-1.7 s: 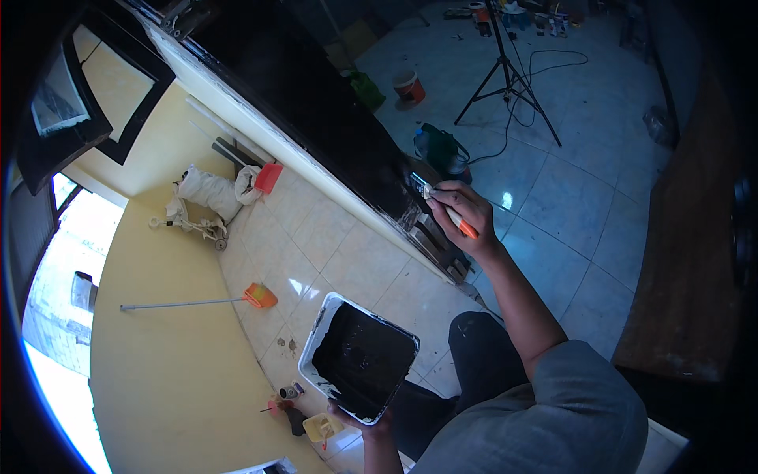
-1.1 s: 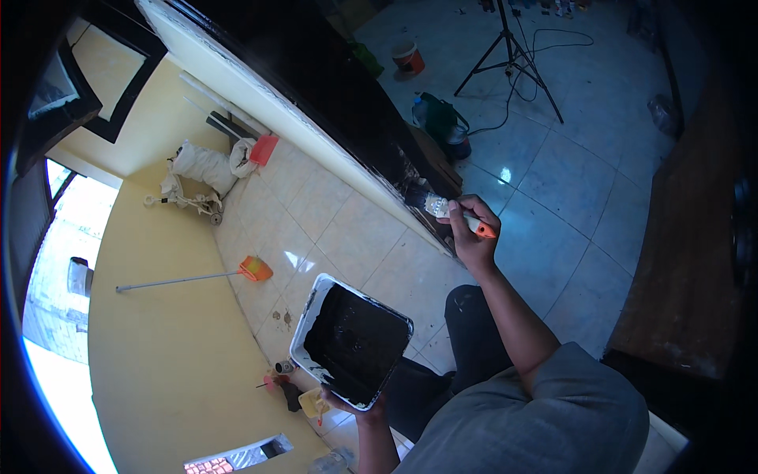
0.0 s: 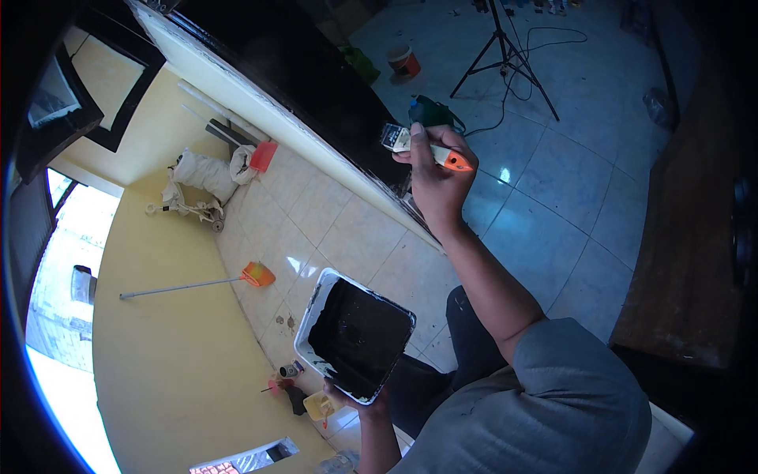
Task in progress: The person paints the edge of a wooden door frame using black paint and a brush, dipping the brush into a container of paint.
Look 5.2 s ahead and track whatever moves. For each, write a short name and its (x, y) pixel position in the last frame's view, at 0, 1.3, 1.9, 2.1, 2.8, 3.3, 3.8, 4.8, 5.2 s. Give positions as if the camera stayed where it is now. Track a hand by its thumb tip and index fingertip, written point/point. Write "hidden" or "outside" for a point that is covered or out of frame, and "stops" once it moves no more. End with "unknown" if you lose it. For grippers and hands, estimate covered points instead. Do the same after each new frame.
paintbrush with orange-tipped handle: (419, 146) (383, 75) (431, 174) (415, 118) (403, 100) (379, 109) (316, 55) (376, 104) (435, 153)
right hand: (415, 133)/(414, 145) (380, 60)/(378, 73) (429, 159)/(429, 169) (408, 106)/(406, 120) (400, 85)/(396, 100) (377, 98)/(377, 104) (316, 49)/(328, 48) (363, 91)/(374, 103) (431, 134)/(433, 149)

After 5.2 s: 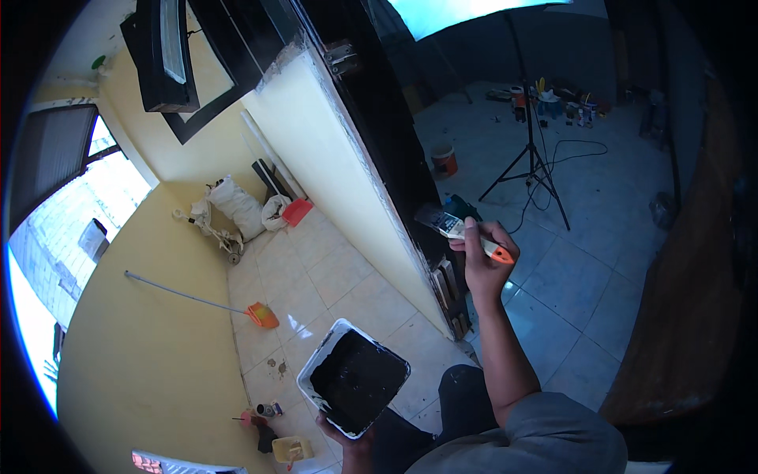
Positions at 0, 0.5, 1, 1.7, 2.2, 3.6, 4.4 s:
paintbrush with orange-tipped handle: (465, 236) (529, 312) (430, 358) (432, 323) (418, 327) (457, 282) (456, 225)
white square tub of black paint: (354, 378) (385, 365) (400, 367) (433, 331) (409, 330) (401, 327) (382, 313)
left hand: (316, 412)/(336, 384) (340, 398)/(365, 373) (365, 397)/(389, 371) (403, 362)/(430, 337) (382, 354)/(405, 332) (388, 359)/(394, 332) (366, 351)/(381, 323)
right hand: (466, 222)/(465, 233) (534, 316)/(533, 306) (428, 363)/(429, 354) (436, 326)/(435, 319) (416, 334)/(416, 327) (459, 278)/(460, 273) (459, 224)/(459, 215)

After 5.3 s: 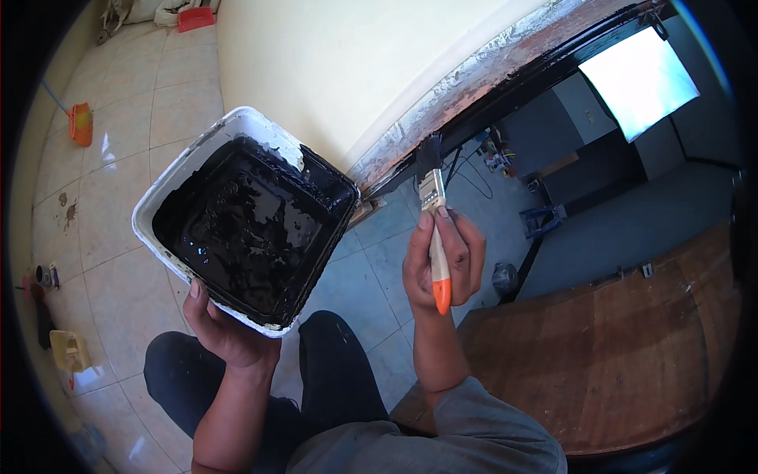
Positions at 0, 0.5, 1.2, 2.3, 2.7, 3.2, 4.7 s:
paintbrush with orange-tipped handle: (435, 219) (420, 223) (506, 194) (443, 221) (411, 242) (416, 243) (425, 230)
left hand: (188, 281)/(226, 233) (189, 280)/(223, 231) (193, 268)/(230, 222) (192, 272)/(224, 224) (182, 273)/(212, 224) (179, 278)/(200, 224) (176, 278)/(193, 218)
right hand: (430, 219)/(444, 214) (420, 224)/(429, 220) (500, 180)/(514, 174) (442, 221)/(451, 218) (409, 241)/(415, 231) (407, 244)/(411, 234) (413, 234)/(416, 221)

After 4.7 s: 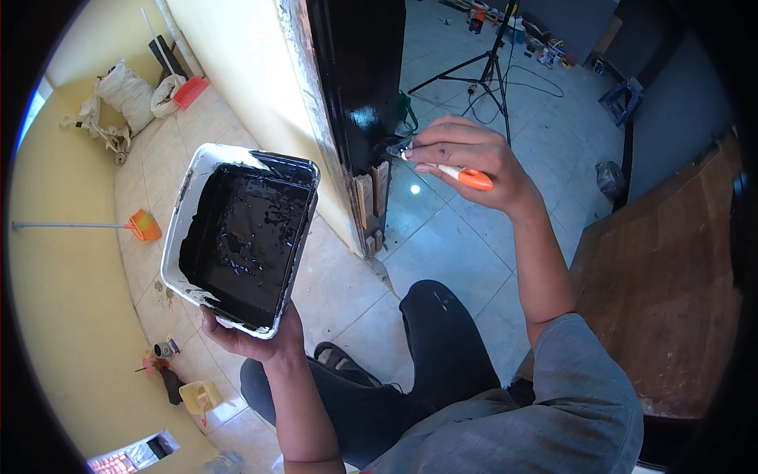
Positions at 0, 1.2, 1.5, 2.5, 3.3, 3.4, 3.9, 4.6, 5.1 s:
paintbrush with orange-tipped handle: (434, 164) (431, 206) (418, 205) (424, 217) (439, 148) (437, 142) (441, 137) (440, 171) (430, 197)
right hand: (422, 175)/(413, 158) (418, 208)/(423, 195) (409, 210)/(411, 192) (414, 222)/(422, 212) (427, 144)/(432, 149) (426, 138)/(433, 146) (431, 128)/(434, 135) (447, 165)/(444, 167) (432, 184)/(427, 186)

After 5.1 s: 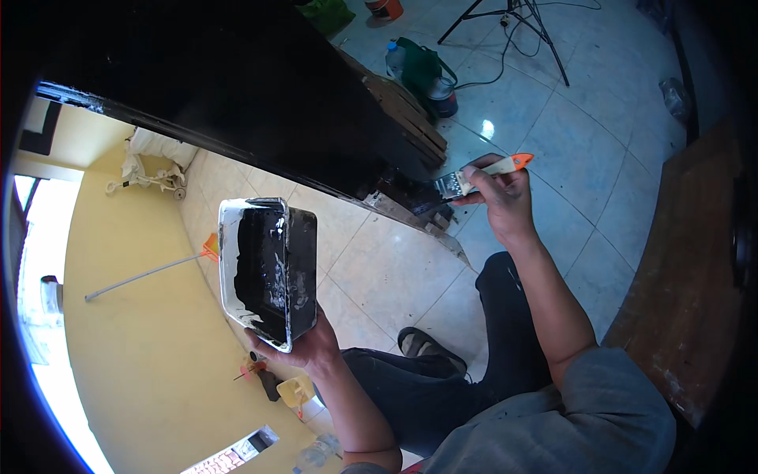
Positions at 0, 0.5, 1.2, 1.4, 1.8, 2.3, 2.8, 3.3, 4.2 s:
paintbrush with orange-tipped handle: (470, 180) (479, 171) (489, 190) (491, 188) (492, 199) (467, 195) (471, 194) (472, 201) (468, 205)
white square tub of black paint: (268, 273) (266, 277) (264, 302) (265, 312) (263, 315) (261, 312) (258, 309) (253, 307) hidden
right hand: (469, 165)/(464, 167) (482, 163)/(473, 163) (481, 193)/(481, 179) (484, 195)/(482, 178) (483, 209)/(479, 193) (467, 203)/(465, 190) (464, 204)/(460, 191) (464, 210)/(460, 197) (465, 207)/(461, 198)

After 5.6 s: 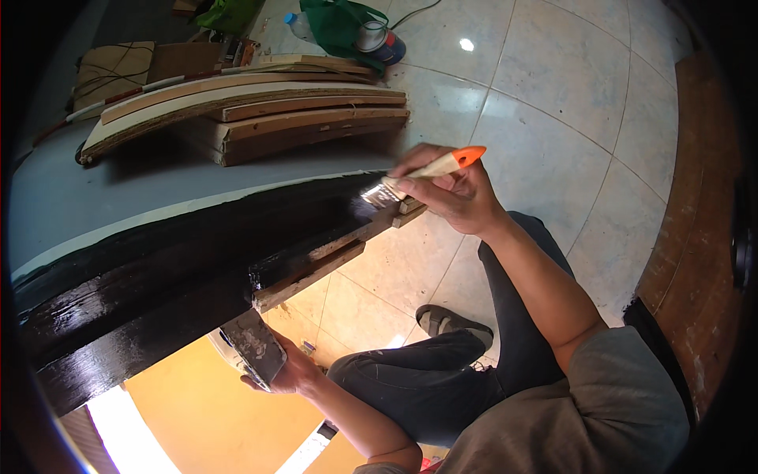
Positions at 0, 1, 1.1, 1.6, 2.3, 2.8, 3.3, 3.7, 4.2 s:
paintbrush with orange-tipped handle: (413, 181) (429, 194) (430, 188) (435, 203) (399, 265) (411, 236) (386, 272) (383, 267) (385, 256)
white square tub of black paint: (249, 347) (246, 343) (247, 342) (249, 346) (237, 326) (235, 325) (232, 325) (231, 327) (226, 319)
right hand: (400, 190)/(391, 180) (423, 200)/(416, 192) (424, 195)/(417, 186) (430, 212)/(425, 195) (389, 257)/(374, 253) (403, 233)/(396, 227) (375, 262)/(363, 263) (372, 260)/(362, 258) (382, 251)/(373, 247)

